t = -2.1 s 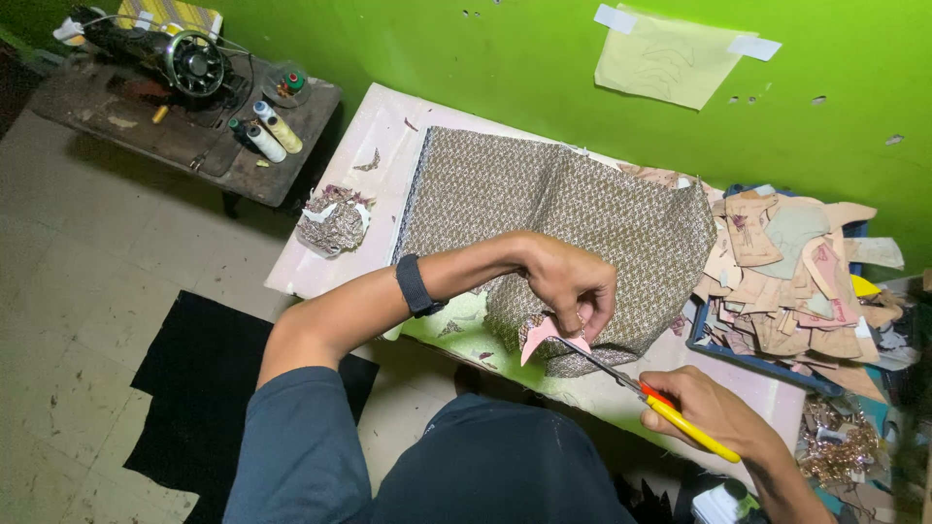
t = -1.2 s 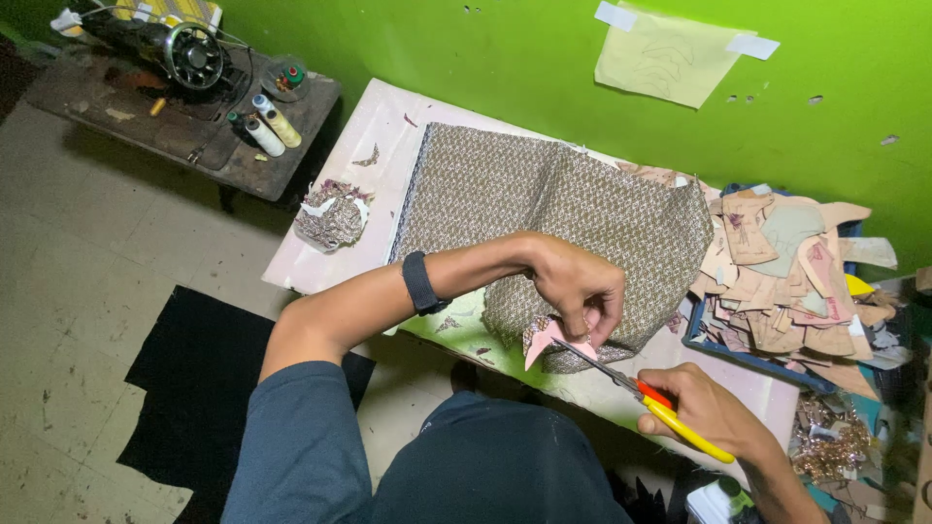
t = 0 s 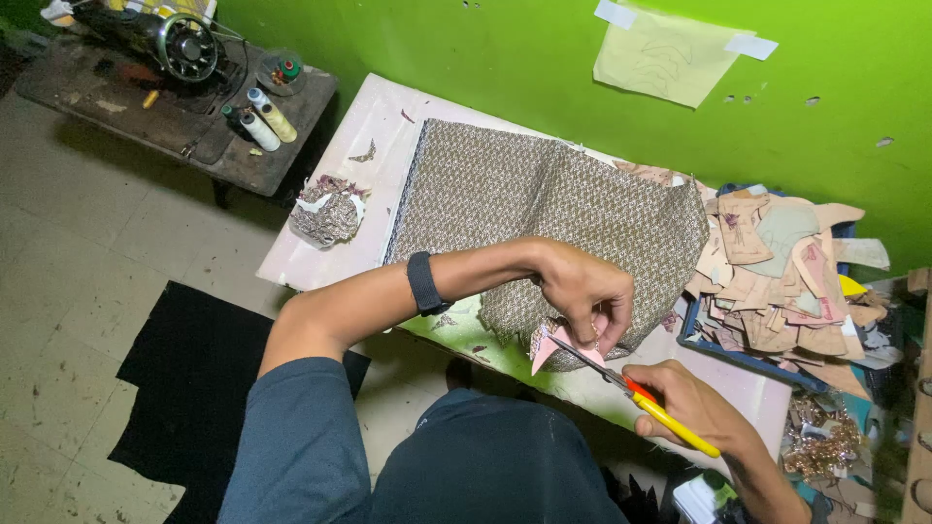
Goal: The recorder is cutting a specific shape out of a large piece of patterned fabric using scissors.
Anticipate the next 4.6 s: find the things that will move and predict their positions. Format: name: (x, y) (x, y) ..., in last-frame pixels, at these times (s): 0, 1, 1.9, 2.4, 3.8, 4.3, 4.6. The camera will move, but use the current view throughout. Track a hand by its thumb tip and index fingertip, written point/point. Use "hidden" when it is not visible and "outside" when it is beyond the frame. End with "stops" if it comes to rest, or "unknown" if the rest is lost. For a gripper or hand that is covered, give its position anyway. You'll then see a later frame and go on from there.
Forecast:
scissors with yellow and red handles: (625, 386) (644, 290) (649, 288) (633, 366) (606, 345) (603, 338) (603, 336)
pink template with patterned fabric cutout: (556, 341) (591, 298) (591, 294) (580, 278) (591, 291) stops
left hand: (579, 345)/(600, 354) (590, 282)/(603, 268) (583, 299)/(579, 284) (573, 284)/(572, 270) (583, 294)/(583, 273) stops
right hand: (635, 427)/(654, 400) (597, 312)/(620, 311) (601, 307)/(623, 306) (619, 392)/(630, 380) (583, 374)/(605, 347) stops

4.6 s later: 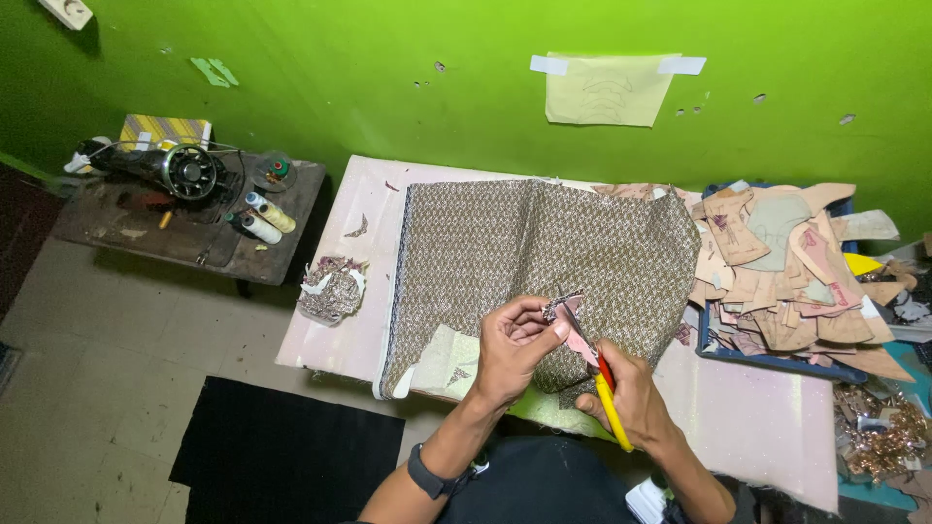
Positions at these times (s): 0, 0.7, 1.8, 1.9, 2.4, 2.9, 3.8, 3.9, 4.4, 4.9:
scissors with yellow and red handles: (596, 364) (595, 358) (622, 329) (627, 328) (647, 318) (632, 324) (633, 321) (632, 324) (617, 314) (629, 303)
pink template with patterned fabric cutout: (568, 322) (570, 321) (557, 307) (559, 307) (570, 315) (569, 330) (573, 345) stops
left hand: (564, 330)/(558, 309) (567, 329)/(566, 310) (550, 312)/(545, 298) (551, 314)/(547, 299) (561, 322)/(554, 308) (553, 323)/(553, 303) (563, 354)/(560, 332) (563, 358)/(561, 337) (554, 361)/(568, 347) (554, 358)/(568, 343)
right hand: (579, 400)/(601, 372) (576, 395)/(593, 360) (601, 350)/(600, 349) (597, 345)/(604, 345) (593, 328)/(612, 326) (594, 332)/(614, 330) (594, 331)/(612, 328) (593, 334)/(612, 330) (582, 330)/(594, 319) (591, 323)/(609, 320)

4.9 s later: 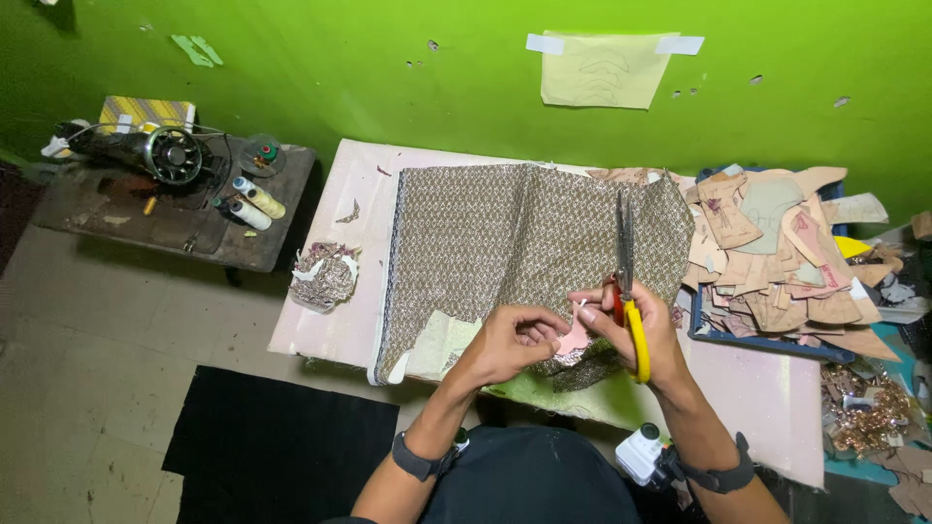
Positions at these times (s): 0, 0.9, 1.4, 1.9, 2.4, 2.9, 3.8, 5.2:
scissors with yellow and red handles: (626, 291) (620, 294) (608, 303) (617, 293) (633, 289) (640, 286) (626, 289) (614, 295)
pink template with patterned fabric cutout: (572, 336) (568, 302) (562, 323) (568, 309) (571, 312) (570, 314) (570, 303) (564, 300)
left hand: (551, 346)/(564, 331) (559, 321)/(562, 303) (555, 305)/(557, 292) (553, 318)/(547, 281) (561, 338)/(565, 287) (557, 334)/(562, 286) (564, 329)/(564, 319) (562, 318)/(559, 296)
right hand: (588, 311)/(606, 308) (577, 313)/(597, 310) (572, 322)/(590, 318) (577, 314)/(597, 309) (583, 317)/(606, 307) (584, 321)/(605, 306) (581, 312)/(604, 305) (576, 318)/(598, 312)

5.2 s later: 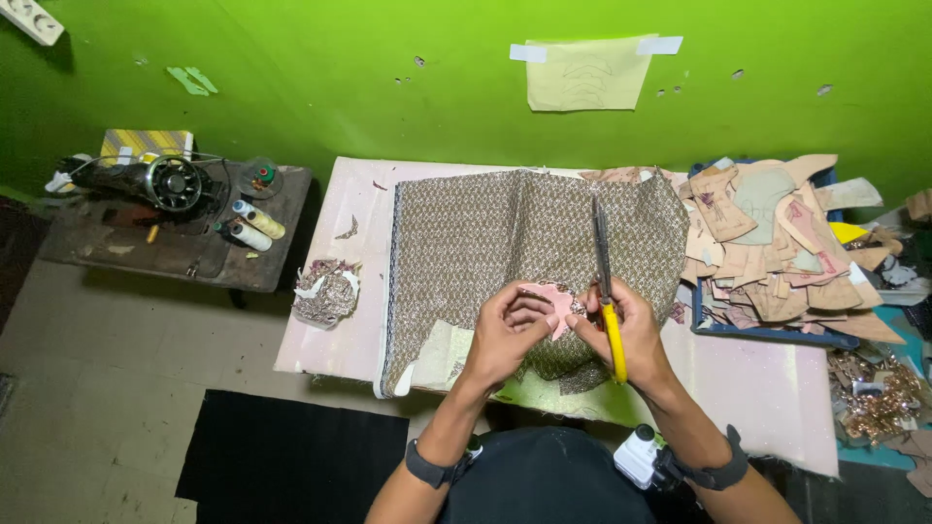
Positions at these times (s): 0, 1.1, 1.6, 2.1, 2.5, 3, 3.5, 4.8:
scissors with yellow and red handles: (606, 294) (604, 314) (574, 334) (570, 327) (568, 322) (570, 323) stops
pink template with patterned fabric cutout: (556, 303) (521, 265) (522, 246) (527, 246) (528, 244) (530, 244) (532, 242) (544, 252)
left hand: (555, 321)/(551, 299) (530, 284)/(510, 258) (537, 266)/(509, 241) (541, 268)/(514, 243) (542, 267)/(515, 240) (543, 268)/(514, 242) (545, 267)/(516, 240) (556, 277)/(527, 249)
right hand: (569, 320)/(591, 312) (575, 332)/(594, 329) (561, 341)/(561, 344) (556, 332)/(558, 338) (553, 329)/(557, 334) (556, 336)/(560, 337) (560, 338)/(573, 345) (562, 337)/(564, 335)

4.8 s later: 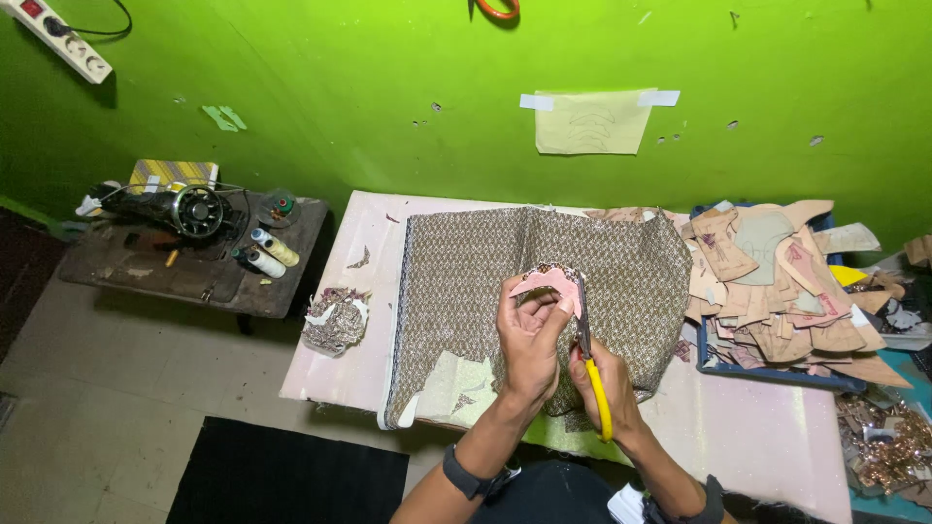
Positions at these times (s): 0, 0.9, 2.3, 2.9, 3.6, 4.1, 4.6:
scissors with yellow and red handles: (587, 351) (589, 351) (638, 329) (631, 335) (591, 369) stops
pink template with patterned fabric cutout: (556, 281) (554, 278) (575, 328) (563, 318) (553, 305) stops
left hand: (568, 304)/(541, 278) (566, 300)/(540, 271) (574, 352)/(570, 319) (566, 331)/(567, 313) (555, 317)/(557, 300) (555, 319)/(556, 303) (559, 323)/(558, 310)
right hand: (573, 363)/(575, 364) (572, 363)/(578, 372) (592, 345)/(612, 337) (590, 351)/(609, 346) (575, 387)/(587, 390) stops

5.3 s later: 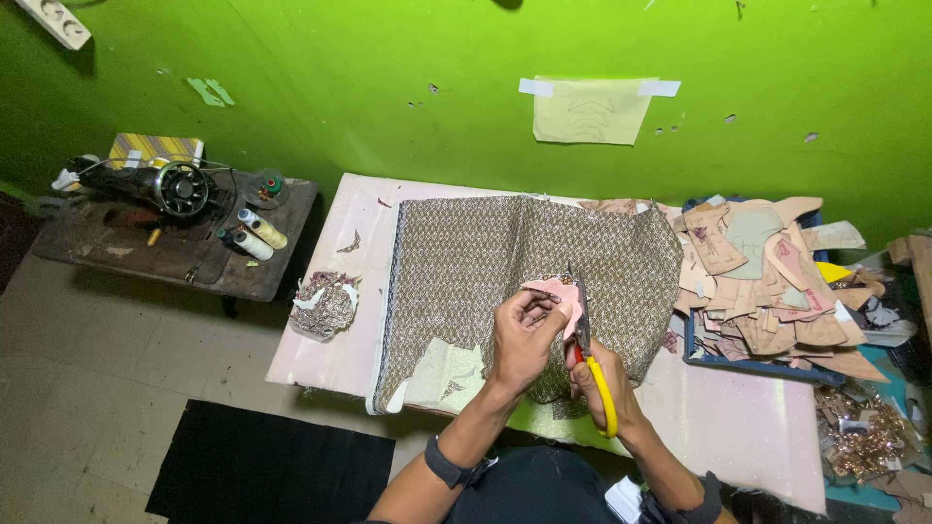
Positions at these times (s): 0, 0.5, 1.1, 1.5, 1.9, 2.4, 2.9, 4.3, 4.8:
scissors with yellow and red handles: (585, 349) (585, 345) (616, 335) (634, 310) (627, 312) (599, 340) (589, 353) (594, 342) (630, 317)
pink template with patterned fabric cutout: (564, 294) (562, 292) (541, 284) (565, 305) (566, 310) (546, 290) (554, 295) (554, 294) (568, 329)
left hand: (567, 307)/(564, 299) (565, 308)/(565, 295) (547, 297)/(547, 282) (567, 317)/(569, 301) (564, 311)/(569, 304) (548, 293)/(553, 289) (554, 299)/(559, 293) (555, 298)/(559, 293) (569, 329)/(572, 323)
right hand: (581, 372)/(572, 369) (581, 367)/(568, 359) (590, 347)/(588, 348) (585, 320)/(605, 319) (581, 325)/(602, 321) (577, 350)/(592, 354) (570, 364)/(579, 366) (574, 359)/(583, 369) (585, 340)/(601, 333)

